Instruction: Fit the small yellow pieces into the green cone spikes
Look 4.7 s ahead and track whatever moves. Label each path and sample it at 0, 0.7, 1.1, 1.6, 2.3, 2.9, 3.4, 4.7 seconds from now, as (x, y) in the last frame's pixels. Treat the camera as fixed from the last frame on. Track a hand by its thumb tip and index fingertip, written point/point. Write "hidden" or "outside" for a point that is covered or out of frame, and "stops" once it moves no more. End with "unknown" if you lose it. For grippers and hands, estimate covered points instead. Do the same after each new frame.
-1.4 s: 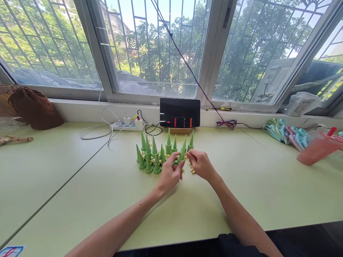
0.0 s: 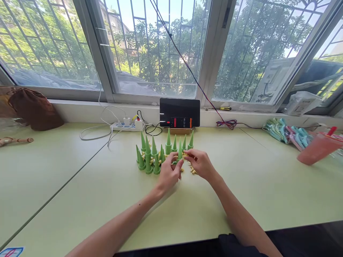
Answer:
right hand: (185, 156)/(183, 156) (188, 154)/(190, 163) (186, 154)/(186, 158) (186, 155)/(186, 158) (187, 153)/(186, 153) (187, 155)/(186, 160) (188, 152)/(190, 163) (187, 153)/(192, 161)

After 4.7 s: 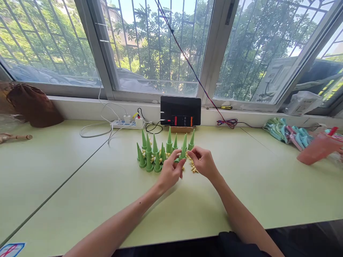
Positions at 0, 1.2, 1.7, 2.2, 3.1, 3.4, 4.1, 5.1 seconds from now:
green cone spike: (183, 151) (184, 152) (185, 152) (185, 152) (187, 164) (188, 166) stops
left hand: (186, 159)/(184, 154) (187, 158)/(186, 154) (186, 158)/(186, 154) (187, 160)/(185, 154) (186, 167)/(188, 157) (186, 166)/(189, 158) (187, 166)/(188, 172) (188, 167)/(188, 172)
right hand: (188, 152)/(193, 159) (187, 155)/(191, 161) (187, 153)/(191, 160) (188, 152)/(191, 159) (191, 161)/(192, 168) (190, 160)/(191, 165) (194, 159)/(191, 160) (196, 162)/(194, 164)

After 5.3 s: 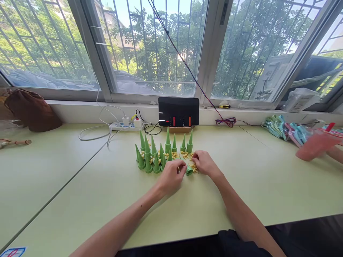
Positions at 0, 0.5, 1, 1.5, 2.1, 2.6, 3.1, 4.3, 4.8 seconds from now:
green cone spike: (189, 169) (189, 169) (189, 169) (189, 169) (189, 169) (188, 170) (189, 169) (188, 173) (180, 157)
small yellow piece: (192, 159) (184, 154) (182, 155) (182, 156) (186, 151) (186, 151) (186, 151) (188, 149) (192, 147)
left hand: (186, 166)/(186, 171) (186, 160)/(185, 157) (184, 158)/(183, 158) (184, 159)/(185, 163) (188, 167)/(189, 164) (189, 169)/(188, 172) (189, 170)/(191, 164) (192, 177)/(191, 171) (186, 162)/(184, 154)
right hand: (193, 158)/(193, 161) (186, 155)/(186, 157) (185, 156)/(182, 159) (184, 155)/(184, 159) (187, 152)/(186, 156) (187, 151)/(187, 156) (187, 151)/(187, 156) (189, 149)/(188, 153) (193, 147)/(192, 151)

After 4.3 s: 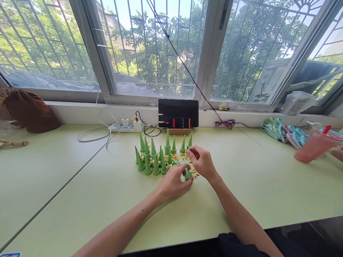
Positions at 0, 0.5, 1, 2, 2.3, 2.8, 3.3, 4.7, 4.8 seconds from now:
green cone spike: (188, 175) (181, 159) (180, 158) (178, 153) stops
small yellow piece: (188, 151) (192, 149) (188, 151) (184, 153) (184, 154) (183, 154) (184, 155) (184, 160) (183, 160)
left hand: (192, 179)/(191, 173) (186, 164)/(184, 156) (185, 162)/(183, 154) (182, 162)/(175, 144) (182, 161)/(176, 145) (182, 162)/(177, 148) (182, 162)/(177, 149) (186, 164)/(185, 153) (186, 163)/(184, 153)
right hand: (189, 151)/(188, 155) (193, 149)/(192, 153) (189, 152)/(188, 155) (186, 154)/(184, 155) (186, 154)/(185, 157) (186, 153)/(186, 158) (185, 154)/(188, 162) (179, 164)/(192, 167) (180, 163)/(188, 163)

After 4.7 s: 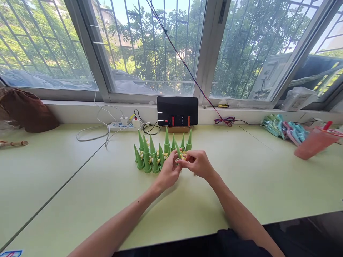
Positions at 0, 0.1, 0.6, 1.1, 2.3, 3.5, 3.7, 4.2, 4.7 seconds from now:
left hand: (185, 161)/(184, 151) (185, 160)/(183, 151) (184, 158)/(181, 151) (182, 157)/(180, 151) (183, 159)/(181, 154) (184, 156)/(181, 157) stops
right hand: (178, 161)/(192, 164) (179, 161)/(188, 160) (182, 155)/(190, 164) (182, 156)/(183, 155) (184, 153)/(188, 161) (183, 156)/(184, 157) (184, 156)/(185, 160) (184, 154)/(189, 163) (183, 156)/(183, 158)

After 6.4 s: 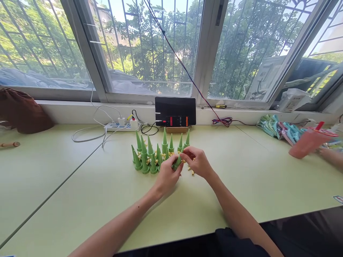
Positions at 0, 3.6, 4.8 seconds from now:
left hand: (185, 163)/(184, 164) (213, 169)/(207, 177) (183, 160)/(184, 151)

